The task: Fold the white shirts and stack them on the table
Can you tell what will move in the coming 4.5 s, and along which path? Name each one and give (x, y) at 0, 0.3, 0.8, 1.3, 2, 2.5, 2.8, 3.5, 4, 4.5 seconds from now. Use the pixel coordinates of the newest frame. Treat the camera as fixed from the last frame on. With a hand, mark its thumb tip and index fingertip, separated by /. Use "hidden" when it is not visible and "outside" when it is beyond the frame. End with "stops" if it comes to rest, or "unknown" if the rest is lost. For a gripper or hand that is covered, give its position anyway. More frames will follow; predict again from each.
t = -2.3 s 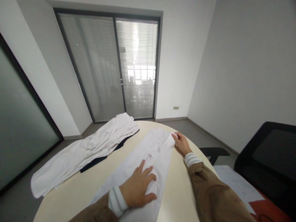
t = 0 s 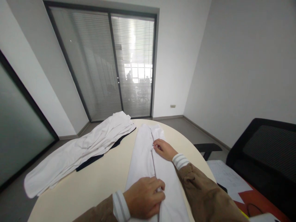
left hand: (160, 206)/(160, 199) (162, 218)/(162, 210) outside outside/(163, 221) (166, 221)/(158, 218) outside outside outside outside/(170, 190) (155, 192)/(162, 172)
right hand: (155, 148)/(154, 148) (154, 149)/(153, 149) (154, 149)/(153, 149) (151, 153)/(149, 150) (152, 148)/(151, 149) (153, 150)/(152, 150) (153, 150)/(152, 150) (153, 151)/(152, 151) (153, 155)/(148, 147) (158, 143)/(155, 140)

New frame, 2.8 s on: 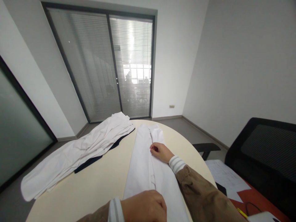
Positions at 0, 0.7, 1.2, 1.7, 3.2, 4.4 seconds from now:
white button-up shirt: (151, 168) (150, 169) (151, 166) (155, 167) (149, 158) (150, 160)
left hand: outside outside outside/(169, 190) (154, 193)/(161, 172) (154, 186)/(156, 173) (136, 135)/(138, 136)
right hand: (151, 151)/(151, 151) (152, 152)/(151, 151) (152, 156)/(147, 147) (157, 143)/(154, 140) (156, 133)/(157, 128) (155, 133)/(157, 132)

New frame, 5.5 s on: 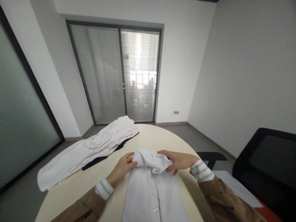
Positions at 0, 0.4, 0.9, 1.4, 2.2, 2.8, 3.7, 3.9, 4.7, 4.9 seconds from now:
white button-up shirt: (153, 182) (152, 179) (152, 174) (152, 181) (153, 185) (151, 174) (151, 177) (151, 175) stops
left hand: (139, 163)/(138, 154) (144, 160)/(145, 155) (141, 153)/(143, 149) (140, 171)/(142, 165) unknown
right hand: (167, 172)/(156, 154) (162, 164)/(156, 156) (158, 155)/(157, 143) (166, 177)/(157, 159) (168, 178)/(163, 173) (162, 172)/(159, 159) unknown

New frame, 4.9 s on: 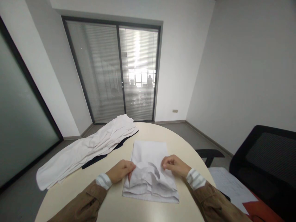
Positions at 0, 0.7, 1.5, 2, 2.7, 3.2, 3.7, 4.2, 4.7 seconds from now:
white button-up shirt: (150, 170) (151, 174) (151, 173) (151, 173) (148, 169) (149, 161) stops
left hand: (135, 165)/(131, 178) (134, 166)/(134, 157) (134, 145)/(134, 141) (139, 150)/(141, 142) (143, 160)/(145, 152) (143, 162)/(145, 154) (141, 176)/(145, 163) (135, 178)/(137, 166) (130, 169)/(135, 167)
right hand: (163, 167)/(163, 169) (165, 148)/(166, 142) (159, 143)/(158, 143) (153, 147)/(152, 140) (150, 158)/(151, 146) (152, 157)/(153, 145) (157, 156)/(155, 151) (161, 173)/(157, 162) (168, 174)/(159, 164)

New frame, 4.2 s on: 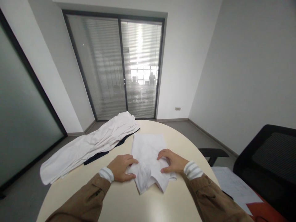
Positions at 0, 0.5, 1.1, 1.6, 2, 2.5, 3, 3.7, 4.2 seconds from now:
white button-up shirt: (149, 160) (149, 159) (150, 159) (150, 159) (150, 158) (150, 158) (150, 155) (150, 155) (148, 154)
left hand: (134, 176)/(138, 164) (130, 167)/(136, 165) (136, 158)/(135, 153) (139, 169)/(140, 160) (138, 166)/(140, 158) (137, 169)/(140, 156) (137, 159)/(138, 155) (135, 158)/(138, 155) (137, 164)/(139, 164)
right hand: (162, 172)/(158, 161) (169, 173)/(160, 163) (166, 161)/(167, 159) (163, 163)/(160, 159) (164, 163)/(166, 160) (165, 171)/(159, 154) (163, 165)/(160, 152) (166, 156)/(164, 151) (156, 166)/(152, 160)

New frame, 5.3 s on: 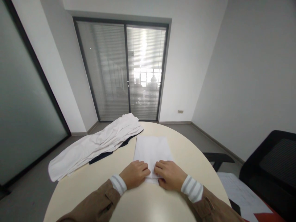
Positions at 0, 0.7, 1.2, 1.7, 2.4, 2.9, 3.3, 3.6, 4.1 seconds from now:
white button-up shirt: (154, 157) (153, 159) (153, 162) (155, 171) (155, 174) (156, 176) (155, 176) (155, 172) (155, 167)
left hand: (146, 175)/(146, 175) (150, 187)/(147, 180) (149, 186)/(150, 183) (148, 187)/(156, 171) (135, 147)/(135, 141) (136, 143)/(137, 143) (135, 144)/(136, 147) (138, 143)/(136, 137) (141, 145)/(138, 140)
right hand: (161, 179)/(157, 175) (161, 186)/(154, 180) (160, 169)/(156, 156) (159, 160)/(157, 154) (167, 146)/(165, 143) (168, 145)/(168, 144) (167, 144)/(167, 144) (167, 143)/(166, 139) (165, 150)/(164, 142)

